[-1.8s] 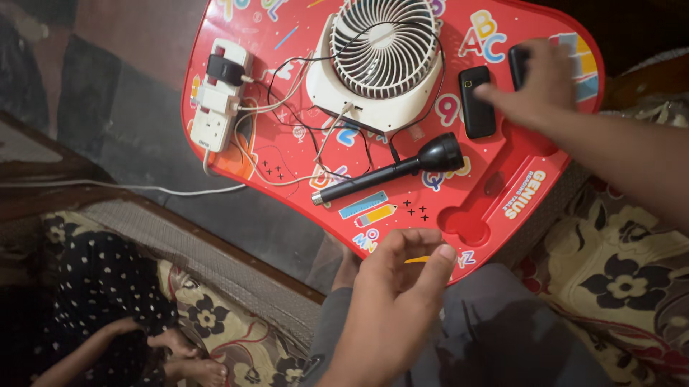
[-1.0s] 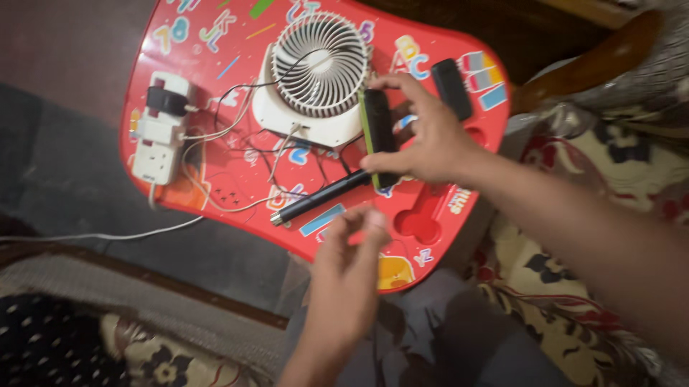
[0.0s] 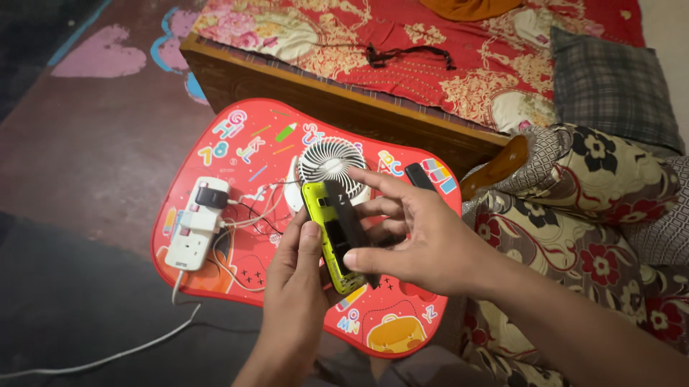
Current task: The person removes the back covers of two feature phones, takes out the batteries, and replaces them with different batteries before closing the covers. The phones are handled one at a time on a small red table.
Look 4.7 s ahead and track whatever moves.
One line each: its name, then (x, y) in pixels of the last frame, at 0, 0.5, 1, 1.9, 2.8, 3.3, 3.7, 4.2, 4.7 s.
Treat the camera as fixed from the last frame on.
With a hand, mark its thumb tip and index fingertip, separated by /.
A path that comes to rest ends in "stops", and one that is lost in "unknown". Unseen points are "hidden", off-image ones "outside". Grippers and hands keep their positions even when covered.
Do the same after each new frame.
lime-green feature phone: (334, 239) (327, 240) (318, 239) (299, 266) (417, 195) (473, 173) (477, 167) (460, 225) (389, 329)
black phone back cover: (352, 231) (368, 230) (312, 177) (287, 192) (401, 132) (454, 168) (454, 105) (447, 165) (390, 260)
black phone battery: (338, 247) (330, 258) (324, 260) (308, 284) (424, 204) (482, 186) (486, 172) (480, 241) (414, 358)
left hand: (310, 227)/(328, 202) (301, 224)/(334, 214) (295, 222)/(325, 208) (267, 212)/(312, 219) (383, 173)/(434, 165) (453, 154)/(484, 157) (447, 140)/(479, 148) (447, 202)/(472, 213) (358, 303)/(409, 317)
right hand: (359, 263)/(355, 176) (366, 213)/(350, 208) (339, 194)/(302, 211) (313, 247)/(314, 228) (437, 205)/(425, 170) (492, 160)/(481, 155) (470, 120)/(466, 129) (495, 218)/(472, 214) (445, 349)/(421, 329)

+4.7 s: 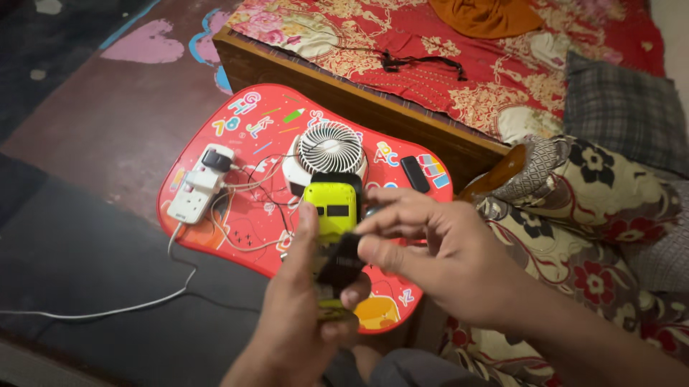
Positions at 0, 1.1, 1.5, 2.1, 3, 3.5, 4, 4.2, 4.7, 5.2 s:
lime-green feature phone: (331, 245) (281, 318) (263, 331) (251, 306) (214, 292) (191, 292) (254, 284) (267, 295) (309, 226) (425, 192)
black phone back cover: (338, 181) (265, 249) (238, 263) (228, 237) (193, 220) (168, 221) (204, 278) (215, 287) (241, 214) (370, 185)
black phone battery: (343, 261) (296, 292) (259, 354) (243, 339) (208, 326) (195, 310) (254, 306) (268, 318) (310, 249) (430, 211)
left hand: (302, 212)/(352, 239) (250, 311)/(305, 305) (231, 318)/(288, 314) (217, 306)/(273, 296) (181, 290)/(244, 277) (156, 285)/(228, 269) (222, 282)/(245, 271) (246, 283)/(256, 270) (289, 219)/(304, 209) (418, 179)/(413, 181)
right hand: (372, 251)/(357, 240) (313, 288)/(306, 252) (278, 351)/(265, 321) (246, 345)/(232, 315) (219, 342)/(204, 303) (227, 336)/(190, 287) (264, 288)/(264, 263) (274, 289)/(276, 260) (328, 222)/(322, 188) (443, 179)/(417, 174)

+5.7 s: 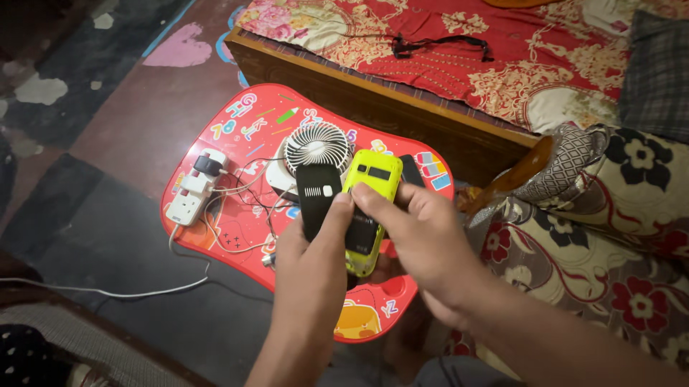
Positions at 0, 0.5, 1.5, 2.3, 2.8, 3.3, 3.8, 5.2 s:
lime-green feature phone: (367, 212) (352, 235) (197, 230) (179, 268) (166, 301) (162, 316) (175, 320) (333, 243)
black phone back cover: (320, 204) (310, 237) (151, 229) (124, 253) (102, 281) (100, 289) (123, 292) (272, 230)
black phone battery: (363, 226) (350, 250) (197, 244) (184, 289) (167, 321) (161, 333) (180, 338) (342, 260)
left hand: (343, 192)/(360, 206) (346, 242)/(348, 241) (184, 258)/(201, 231) (156, 268)/(175, 266) (139, 296)/(158, 286) (145, 303)/(162, 289) (172, 306)/(187, 294) (314, 232)/(321, 217)
right hand: (362, 189)/(345, 200) (347, 219)/(337, 228) (200, 206)/(197, 218) (167, 247)/(174, 255) (163, 291)/(180, 269) (141, 365)/(192, 276) outside/(171, 293) (333, 224)/(323, 226)

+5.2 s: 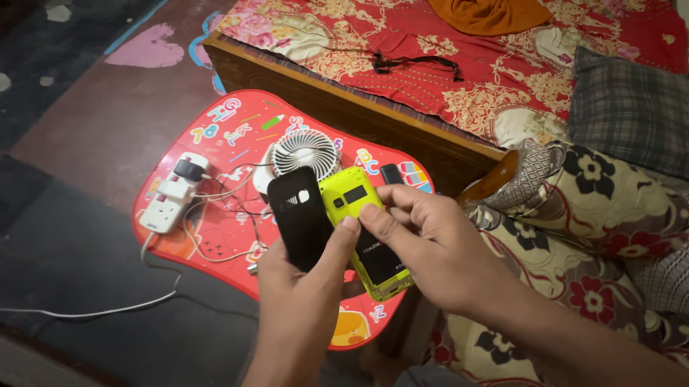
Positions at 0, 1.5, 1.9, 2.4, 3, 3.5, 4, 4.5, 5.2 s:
lime-green feature phone: (366, 233) (399, 188) (398, 184) (364, 193) (238, 264) (195, 304) (150, 313) (133, 261) (177, 288)
black phone back cover: (301, 220) (326, 205) (344, 203) (316, 228) (250, 332) (166, 257) (116, 259) (80, 221) (158, 233)
black phone battery: (376, 250) (415, 199) (409, 194) (372, 200) (243, 277) (198, 319) (151, 330) (141, 276) (170, 304)
left hand: (348, 221)/(351, 207) (386, 178)/(372, 175) (401, 181)/(375, 163) (290, 206)/(330, 203) (192, 244)/(263, 239) (152, 266)/(237, 298) (110, 276)/(187, 294) (83, 242)/(168, 250) (140, 250)/(198, 301)
right hand: (368, 212)/(352, 216) (407, 166)/(374, 166) (403, 160)/(382, 171) (368, 165)/(352, 175) (244, 254)/(249, 218) (177, 318)/(189, 289) (121, 347)/(131, 292) (90, 331)/(101, 244) (145, 345)/(156, 291)

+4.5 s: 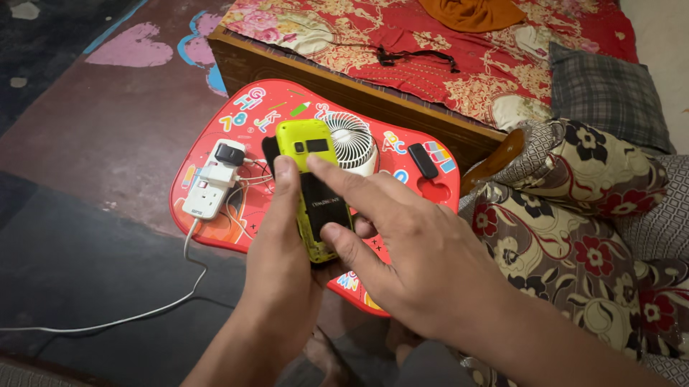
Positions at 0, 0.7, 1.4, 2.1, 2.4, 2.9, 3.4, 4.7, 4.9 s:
lime-green feature phone: (317, 190) (344, 220) (342, 223) (298, 222) (314, 223) (312, 216) (346, 179) (480, 115) (494, 112)
black phone back cover: (270, 153) (325, 169) (315, 161) (255, 164) (273, 170) (270, 172) (305, 153) (450, 99) (464, 98)
black phone battery: (325, 204) (339, 236) (345, 237) (301, 237) (350, 179) (433, 165) (449, 160) (526, 66) (535, 65)
left hand: (278, 170)/(341, 182) (322, 180)/(351, 238) (316, 166)/(368, 203) (255, 180)/(323, 192) (266, 183)/(328, 191) (268, 190)/(324, 194) (316, 162)/(360, 161) (464, 100)/(477, 97) (478, 99)/(492, 95)
right hand: (329, 237)/(313, 164) (367, 251)/(356, 209) (359, 200)/(352, 207) (315, 242)/(311, 228) (367, 170)/(353, 178) (443, 168)/(429, 172) (462, 162)/(453, 142) (549, 64)/(525, 56) (555, 69)/(530, 51)

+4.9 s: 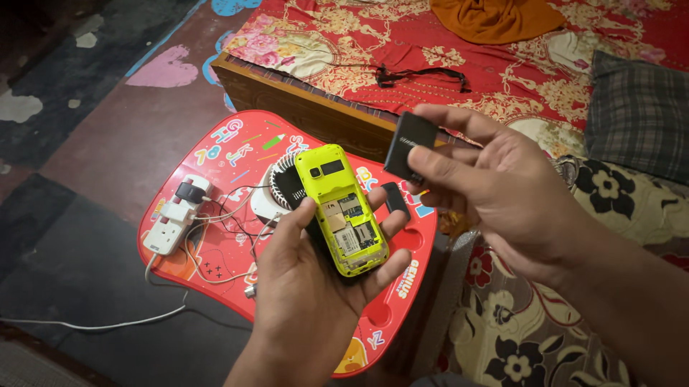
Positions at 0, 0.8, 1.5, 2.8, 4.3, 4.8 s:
lime-green feature phone: (341, 211) (355, 202) (329, 234) (329, 211) (346, 242) (341, 235)
black phone back cover: (296, 196) (308, 187) (281, 222) (297, 205) (303, 245) (326, 253)
black phone battery: (410, 147) (364, 213) (343, 245) (341, 236) (355, 266) hidden
left hand: (304, 201)/(355, 183) (322, 207)/(365, 187) (309, 219)/(333, 207) (314, 207)/(348, 204) (338, 240)/(352, 240) (302, 256)/(311, 221)
right hand: (423, 159)/(414, 124) (380, 226)/(353, 182) (356, 239)/(322, 213) (364, 219)/(342, 200) (353, 236)/(344, 227) (337, 234)/(329, 226)

